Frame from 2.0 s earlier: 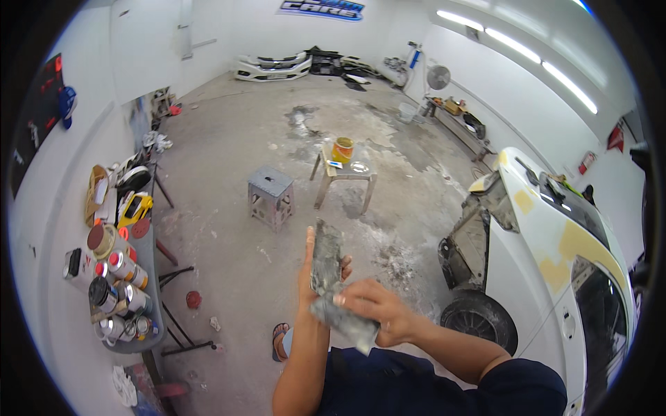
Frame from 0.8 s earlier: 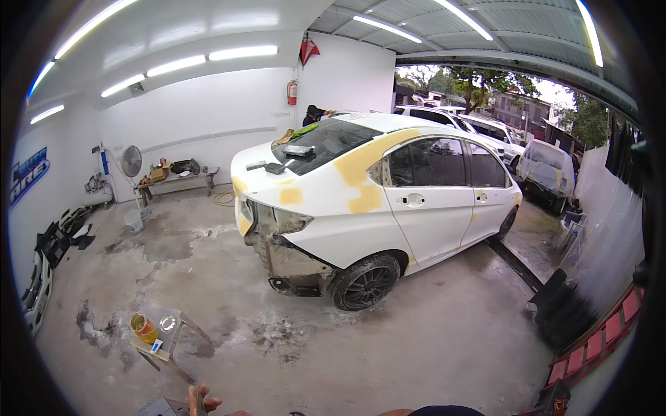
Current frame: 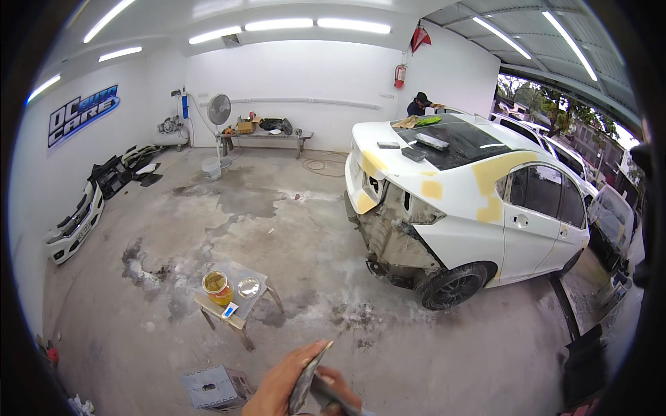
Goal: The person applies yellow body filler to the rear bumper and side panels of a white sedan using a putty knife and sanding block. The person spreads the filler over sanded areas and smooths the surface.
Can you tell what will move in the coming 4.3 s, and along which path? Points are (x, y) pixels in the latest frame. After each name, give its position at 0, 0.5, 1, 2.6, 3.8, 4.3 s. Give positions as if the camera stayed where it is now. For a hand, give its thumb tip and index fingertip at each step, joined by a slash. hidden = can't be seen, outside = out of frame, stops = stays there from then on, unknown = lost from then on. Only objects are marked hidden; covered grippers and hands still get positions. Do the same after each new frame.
dark metal putty spreader: (305, 381) outside hidden hidden hidden outside
gray metal putty spreader: (331, 397) outside outside hidden hidden hidden
left hand: (313, 394)/(314, 355) outside outside (88, 356)/(98, 354) unknown
right hand: (324, 413)/(314, 376) outside outside (79, 370)/(81, 379) unknown

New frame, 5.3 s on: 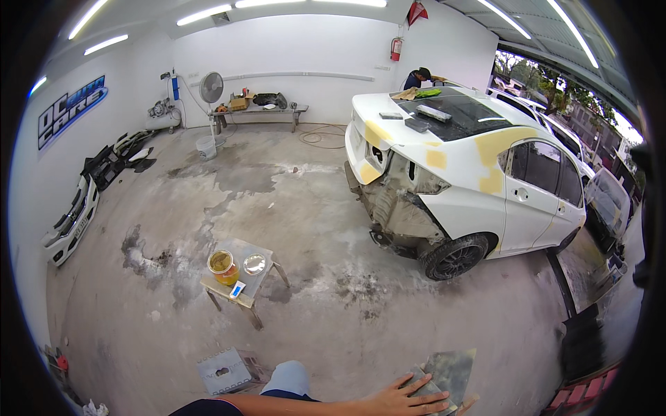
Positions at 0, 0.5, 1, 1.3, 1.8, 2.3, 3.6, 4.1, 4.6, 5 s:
dark metal putty spreader: (427, 391) (384, 264) (314, 196) (289, 201) (312, 152) (328, 129) (320, 132) stops
gray metal putty spreader: (454, 374) (389, 293) (373, 205) (380, 211) (374, 192) (367, 187) stops
left hand: outside/(443, 406) (382, 274)/(391, 244) (319, 194)/(319, 190) (291, 199)/(289, 200) (313, 149)/(311, 153) (328, 128)/(330, 130) (320, 130)/(321, 131) (322, 132)/(322, 133) stops
right hand: (438, 388)/(436, 371) (389, 279)/(387, 280) (373, 203)/(375, 208) (379, 211)/(382, 209) (372, 197)/(378, 189) (360, 188)/(373, 187) stops

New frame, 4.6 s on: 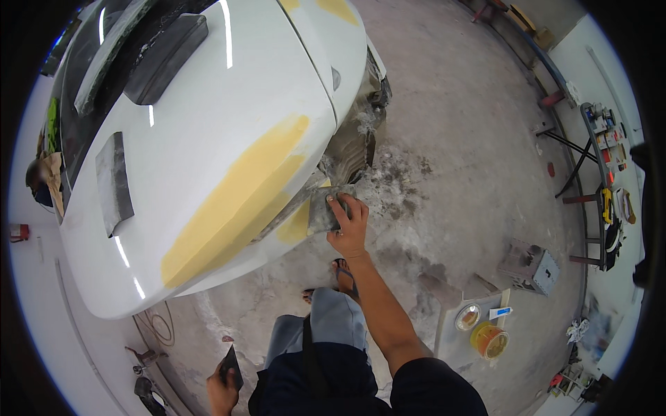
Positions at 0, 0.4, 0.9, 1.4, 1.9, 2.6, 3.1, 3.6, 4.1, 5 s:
dark metal putty spreader: (231, 368) (234, 366) (298, 337) (289, 363) outside outside outside outside outside outside
gray metal putty spreader: (327, 209) (333, 205) (396, 261) (389, 404) outside outside outside outside outside outside
left hand: (230, 372)/(226, 365) (234, 371)/(228, 361) (293, 357)/(312, 336) (297, 376)/(287, 344) outside outside outside outside outside outside
right hand: (334, 226)/(331, 199) (335, 223)/(336, 195) (396, 260)/(378, 266) (378, 411)/(392, 396) outside outside outside outside outside outside

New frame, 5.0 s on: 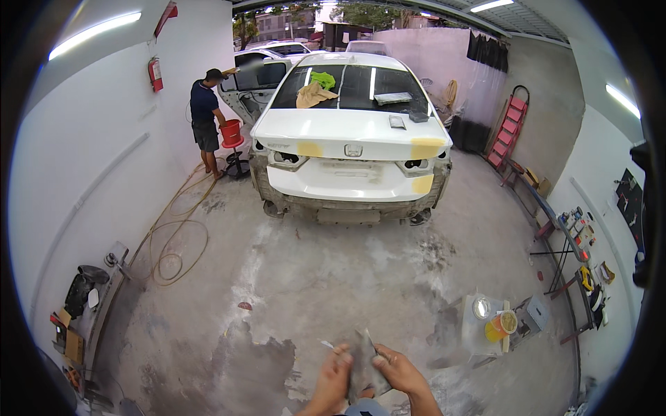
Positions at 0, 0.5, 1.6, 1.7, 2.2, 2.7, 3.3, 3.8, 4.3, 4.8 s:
dark metal putty spreader: (354, 369) (425, 310) (412, 203) (405, 202) (366, 177) (377, 164) (381, 160) (385, 160) (390, 153) (393, 170)
gray metal putty spreader: (371, 364) (442, 291) (427, 194) (420, 190) (427, 180) (432, 170) (428, 166) (420, 169) (419, 183) (443, 162)
left hand: (345, 357)/(347, 349) (423, 310)/(409, 299) (381, 194)/(385, 202) (387, 196)/(393, 204) (361, 171)/(360, 172) (373, 154)/(369, 157) (378, 151)/(374, 154) (383, 152)/(378, 155) (394, 149)/(386, 150) (394, 168)/(388, 167)
right hand: (384, 351)/(383, 336) (437, 319)/(440, 319) (419, 200)/(423, 214) (411, 198)/(416, 209) (427, 179)/(441, 179) (433, 168)/(435, 172) (429, 165)/(432, 166) (421, 169)/(424, 169) (423, 186)/(423, 184) (439, 163)/(444, 157)

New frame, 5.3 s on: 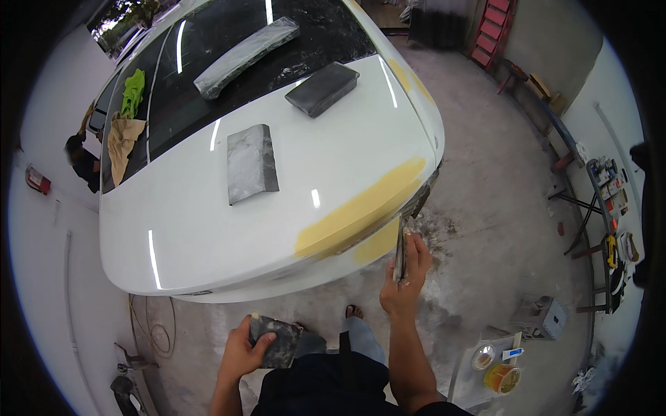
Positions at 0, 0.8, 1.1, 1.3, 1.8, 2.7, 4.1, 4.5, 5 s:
dark metal putty spreader: (274, 341) (265, 337) (287, 371) (314, 329) outside outside hidden hidden hidden
gray metal putty spreader: (401, 250) (329, 320) (373, 361) (383, 381) outside outside hidden hidden hidden
left hand: (273, 335)/(265, 324) (262, 331)/(259, 315) (300, 354)/(308, 333) (319, 330)/(315, 321) outside outside unknown
right hand: (392, 261)/(406, 231) (322, 324)/(334, 299) (359, 358)/(362, 346) (376, 381)/(393, 378) outside outside unknown

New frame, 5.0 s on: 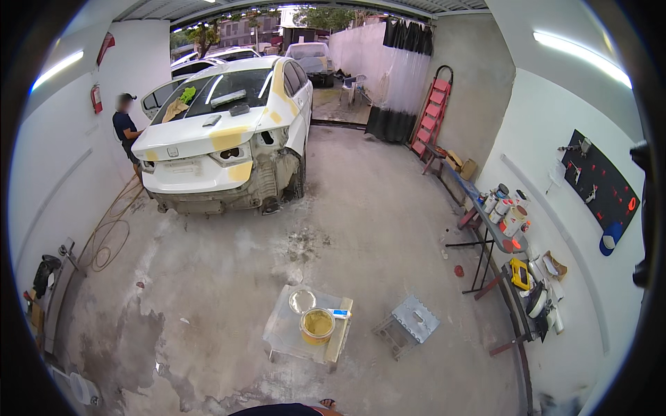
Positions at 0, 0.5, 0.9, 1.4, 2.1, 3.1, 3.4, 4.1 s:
dark metal putty spreader: outside (512, 342) (510, 347) (509, 351) (588, 375) (569, 323) (563, 311) (497, 376)
gray metal putty spreader: hidden hidden (532, 317) (553, 340) (579, 375) (565, 277) (554, 307) hidden
left hand: outside (522, 342)/(532, 317) (545, 344)/(561, 330) (514, 346)/(498, 334) (593, 380)/(587, 358) (574, 329)/(577, 311) (568, 311)/(561, 308) (505, 376)/(485, 383)
right hand: (458, 413)/(461, 400) (495, 361)/(493, 349) (536, 338)/(529, 327) (510, 377)/(503, 362) (576, 389)/(575, 382) (572, 274)/(564, 276) (561, 303)/(550, 299) (574, 284)/(572, 287)

